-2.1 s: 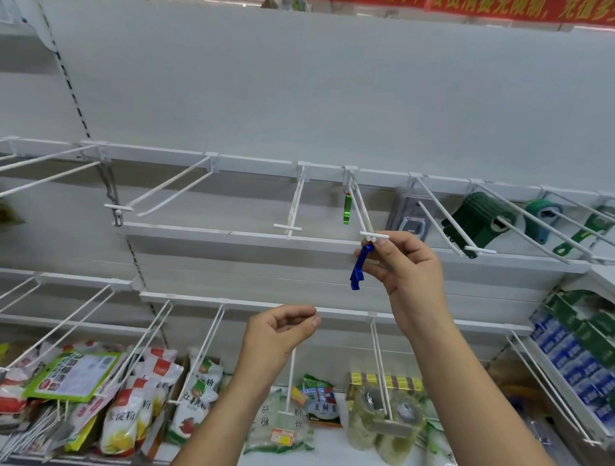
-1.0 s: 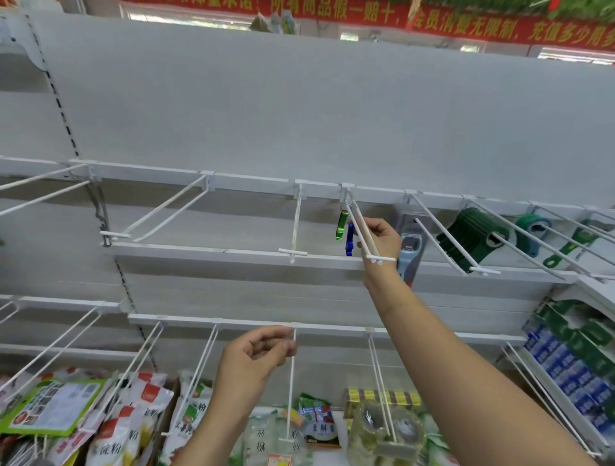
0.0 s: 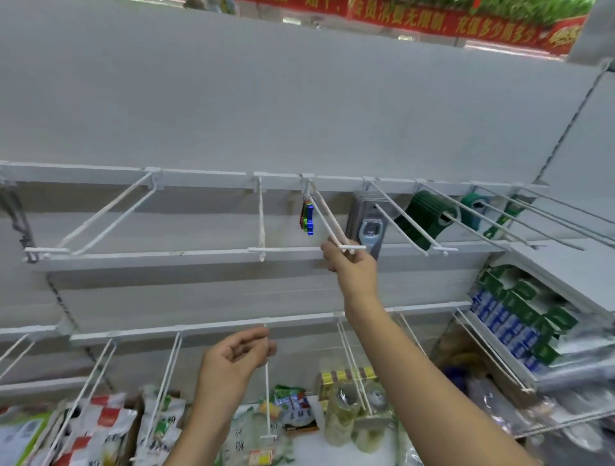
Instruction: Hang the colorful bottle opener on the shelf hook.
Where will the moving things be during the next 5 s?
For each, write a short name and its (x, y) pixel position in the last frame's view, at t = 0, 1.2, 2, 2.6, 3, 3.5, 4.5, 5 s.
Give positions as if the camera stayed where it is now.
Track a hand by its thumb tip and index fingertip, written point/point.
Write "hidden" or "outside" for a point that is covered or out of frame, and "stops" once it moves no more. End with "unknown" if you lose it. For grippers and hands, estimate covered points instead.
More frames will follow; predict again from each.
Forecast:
left hand: (266, 345)/(268, 333) outside outside outside outside outside outside outside
right hand: (327, 248)/(327, 241) outside outside outside outside outside outside outside

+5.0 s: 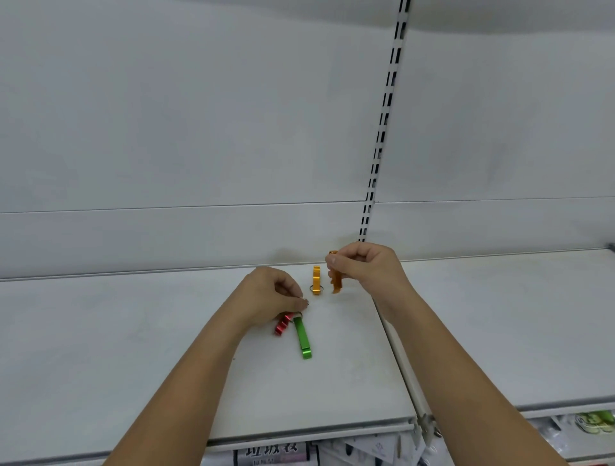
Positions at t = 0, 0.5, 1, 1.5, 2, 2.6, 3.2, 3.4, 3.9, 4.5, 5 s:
red bottle opener keychain: (283, 325) (278, 312) (193, 339) outside hidden hidden hidden hidden hidden hidden outside
orange bottle opener keychain: (335, 273) (308, 271) (221, 291) (4, 465) hidden hidden hidden hidden hidden hidden outside
left hand: (305, 305)/(299, 301) (279, 285)/(277, 287) (194, 302)/(193, 307) outside unknown
right hand: (330, 260)/(333, 263) (311, 264)/(309, 258) (231, 280)/(226, 272) outside unknown

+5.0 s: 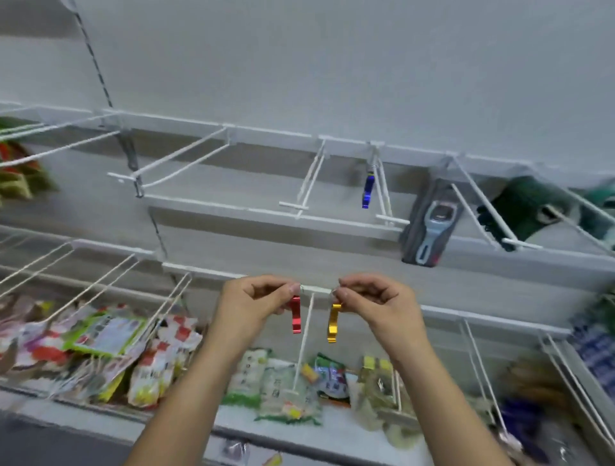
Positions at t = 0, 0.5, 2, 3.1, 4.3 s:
red bottle opener keychain: (296, 314) (322, 309) (314, 295) (299, 288) (371, 271)
orange bottle opener keychain: (333, 323) (371, 266) (373, 210) (366, 193) (366, 193)
left hand: (295, 288)/(298, 284) (321, 280)/(325, 278) (313, 266)/(317, 265) (301, 262)/(303, 261) (333, 298)/(329, 285)
right hand: (339, 294)/(341, 283) (391, 231)/(397, 222) (382, 183)/(383, 176) (380, 199)/(378, 194) (385, 240)/(381, 238)

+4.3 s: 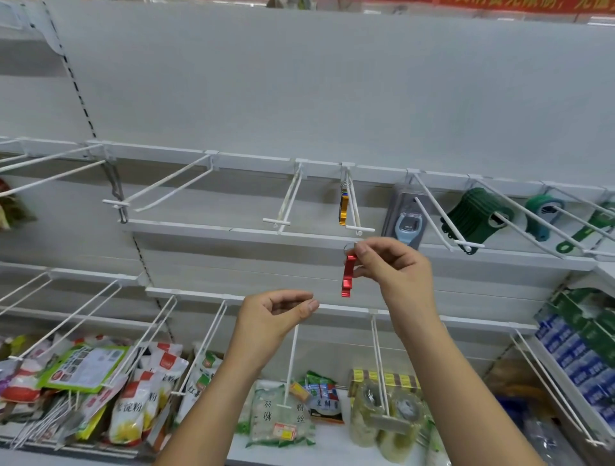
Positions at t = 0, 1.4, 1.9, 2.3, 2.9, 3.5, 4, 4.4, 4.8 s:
red bottle opener keychain: (348, 276) (345, 220) (338, 211) (342, 212) hidden hidden hidden hidden hidden
left hand: (316, 304)/(313, 293) (291, 295)/(289, 288) (278, 293)/(276, 285) (303, 321)/(304, 312) outside outside outside outside outside
right hand: (359, 249)/(355, 247) (355, 200)/(352, 197) (350, 193)/(350, 194) (358, 280)/(359, 276) outside outside outside outside outside

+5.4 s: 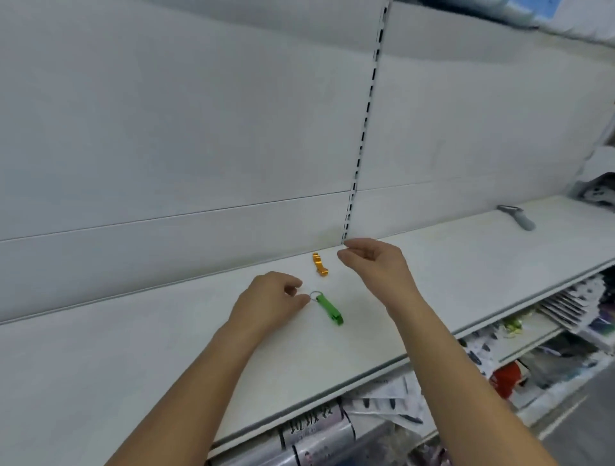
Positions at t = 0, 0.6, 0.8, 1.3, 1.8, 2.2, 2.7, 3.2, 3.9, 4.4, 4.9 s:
orange bottle opener keychain: (320, 264) (319, 259) (312, 265) (313, 267) (314, 272) (317, 266) (312, 252) (221, 312) hidden hidden hidden
green bottle opener keychain: (330, 309) (330, 309) (330, 310) (329, 306) (326, 299) (321, 286) (299, 284) (199, 329) hidden hidden hidden
left hand: (309, 292)/(301, 280) (312, 287)/(311, 289) (308, 282)/(307, 287) (312, 290)/(311, 283) (314, 278)/(314, 279) (312, 266)/(309, 273) (297, 260)/(291, 265) (171, 321)/(174, 305) unknown
right hand: (340, 251)/(344, 242) (321, 270)/(324, 267) (322, 270)/(325, 270) (324, 265)/(322, 254) (326, 274)/(330, 273) (328, 262)/(331, 259) (317, 245)/(312, 237) (224, 283)/(214, 276) unknown

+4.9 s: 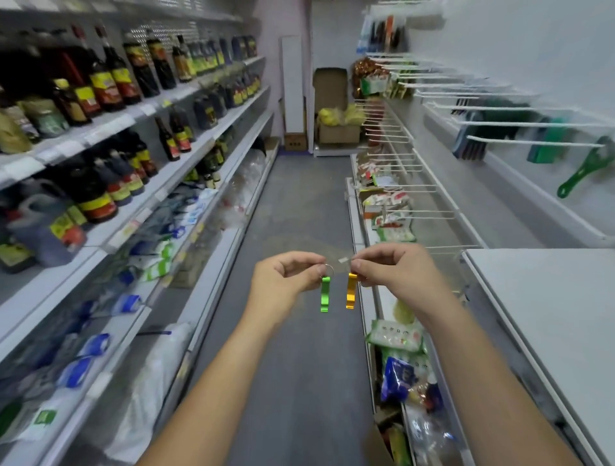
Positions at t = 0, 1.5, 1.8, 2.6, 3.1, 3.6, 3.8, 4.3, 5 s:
orange bottle opener keychain: (351, 291) (348, 139) (379, 134) (396, 127) (401, 110) (399, 99) (399, 98) (412, 101) (438, 96)
green bottle opener keychain: (325, 294) (332, 136) (367, 131) (385, 123) (394, 116) stops
left hand: (322, 271)/(322, 263) (334, 128)/(334, 124) (371, 123)/(372, 121) (393, 116)/(396, 113) (402, 110)/(405, 105) stops
right hand: (354, 266)/(352, 261) (350, 127)/(349, 126) (382, 123)/(381, 121) (401, 115)/(401, 113) (405, 98)/(406, 96) (403, 86)/(406, 86) (406, 84)/(406, 81) (419, 87)/(419, 85) (446, 83)/(442, 82)

